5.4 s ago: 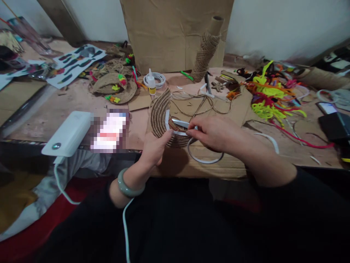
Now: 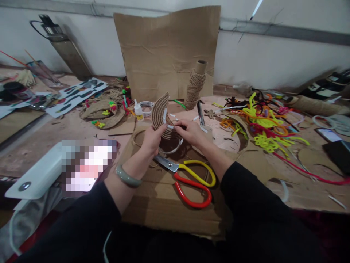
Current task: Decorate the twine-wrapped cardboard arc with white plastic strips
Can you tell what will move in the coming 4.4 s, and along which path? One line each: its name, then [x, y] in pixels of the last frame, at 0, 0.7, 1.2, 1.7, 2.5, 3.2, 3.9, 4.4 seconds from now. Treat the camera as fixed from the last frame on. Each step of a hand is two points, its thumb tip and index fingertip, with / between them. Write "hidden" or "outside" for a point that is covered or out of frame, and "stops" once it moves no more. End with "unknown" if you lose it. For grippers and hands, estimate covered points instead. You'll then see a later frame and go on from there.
twine-wrapped cardboard arc: [157, 120] [156, 119] [154, 118] [156, 118] [154, 114] [150, 113] [154, 114] [159, 115]
thin roll of white tape strip: [171, 142] [170, 143] [170, 142] [170, 142] [169, 147] [187, 137] [195, 144] [194, 147]
left hand: [170, 125]/[168, 122] [170, 125]/[168, 122] [168, 123]/[167, 121] [163, 118]/[167, 121] [171, 125]/[169, 122] [166, 123]/[163, 118] [171, 127]/[168, 123] [175, 129]/[174, 125]
right hand: [175, 127]/[172, 127] [175, 129]/[171, 125] [177, 129]/[177, 131] [176, 128]/[172, 127] [173, 128]/[171, 127] [183, 126]/[179, 127] [180, 130]/[182, 133] [176, 129]/[176, 134]

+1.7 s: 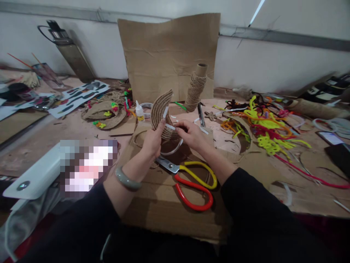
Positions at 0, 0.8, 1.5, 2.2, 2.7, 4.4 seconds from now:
twine-wrapped cardboard arc: [157, 118] [155, 115] [152, 113] [155, 115] [161, 116] hidden
thin roll of white tape strip: [171, 143] [170, 148] [188, 138] [195, 145] [195, 148] hidden
left hand: [165, 119]/[168, 122] [172, 125]/[169, 123] [167, 124]/[164, 119] [172, 127]/[169, 124] [176, 130]/[175, 126] unknown
right hand: [177, 129]/[173, 128] [174, 129]/[172, 128] [184, 127]/[180, 128] [181, 131]/[182, 134] [177, 130]/[177, 135] [186, 109]/[181, 110]

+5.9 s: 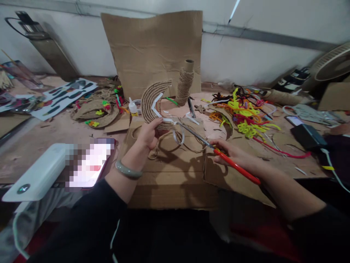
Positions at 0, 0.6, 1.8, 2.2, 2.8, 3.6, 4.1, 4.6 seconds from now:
twine-wrapped cardboard arc: [147, 107] [148, 107] [149, 106] [135, 103] [138, 105] [153, 109] [151, 109] [155, 109]
red and yellow handled scissors: [212, 148] [205, 147] [202, 146] [205, 135] [202, 157] [197, 158] stops
thin roll of white tape strip: [177, 137] [180, 134] [179, 134] [181, 130] [169, 135] [169, 135] hidden hidden
left hand: [163, 119]/[164, 118] [164, 120]/[166, 119] [165, 119]/[165, 118] [156, 115]/[154, 114] [158, 115]/[157, 114] [168, 119]/[167, 120] [168, 120]/[167, 119] [171, 120]/[169, 118]
right hand: [211, 159]/[207, 147] [199, 155]/[197, 145] [197, 150]/[195, 143] [200, 140]/[199, 133] [206, 165]/[197, 153] [165, 122]/[169, 123] [169, 118]/[172, 125] [172, 116]/[173, 124]

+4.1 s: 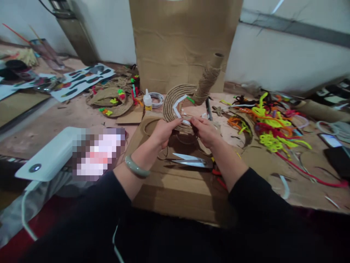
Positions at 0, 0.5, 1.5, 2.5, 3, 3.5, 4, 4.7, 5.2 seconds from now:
twine-wrapped cardboard arc: [169, 104] [173, 105] [183, 118] [184, 117] [185, 115] [186, 115] [186, 115] [184, 115] [183, 112]
left hand: [185, 119]/[184, 118] [189, 120]/[187, 117] [191, 124]/[188, 123] [191, 126]/[188, 126] [191, 127]/[190, 127] [190, 130]/[191, 126] [189, 131]/[190, 126] [190, 125]/[190, 124] [190, 126]/[189, 124]
right hand: [188, 118]/[188, 124] [191, 116]/[190, 124] [193, 116]/[194, 127] [190, 121]/[191, 129] [191, 119]/[192, 127] [187, 124]/[189, 127] stops

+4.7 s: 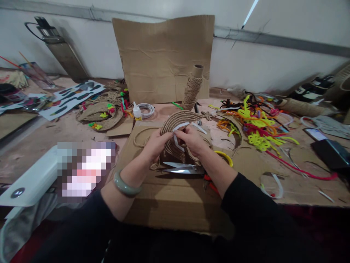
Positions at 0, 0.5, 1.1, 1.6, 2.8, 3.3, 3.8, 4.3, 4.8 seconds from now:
twine-wrapped cardboard arc: [170, 123] [169, 121] [167, 118] [166, 114] [168, 113] [168, 113] [168, 116] [168, 115] [166, 124]

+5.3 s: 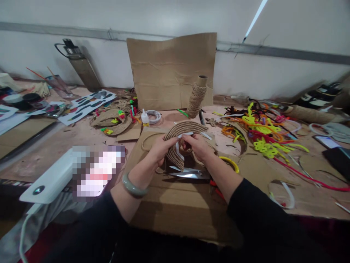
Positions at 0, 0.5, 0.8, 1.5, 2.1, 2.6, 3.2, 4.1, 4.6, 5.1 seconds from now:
twine-wrapped cardboard arc: [172, 133] [170, 131] [172, 133] [171, 131] [175, 132] [175, 130] [170, 124] [168, 118] [173, 118] [174, 119]

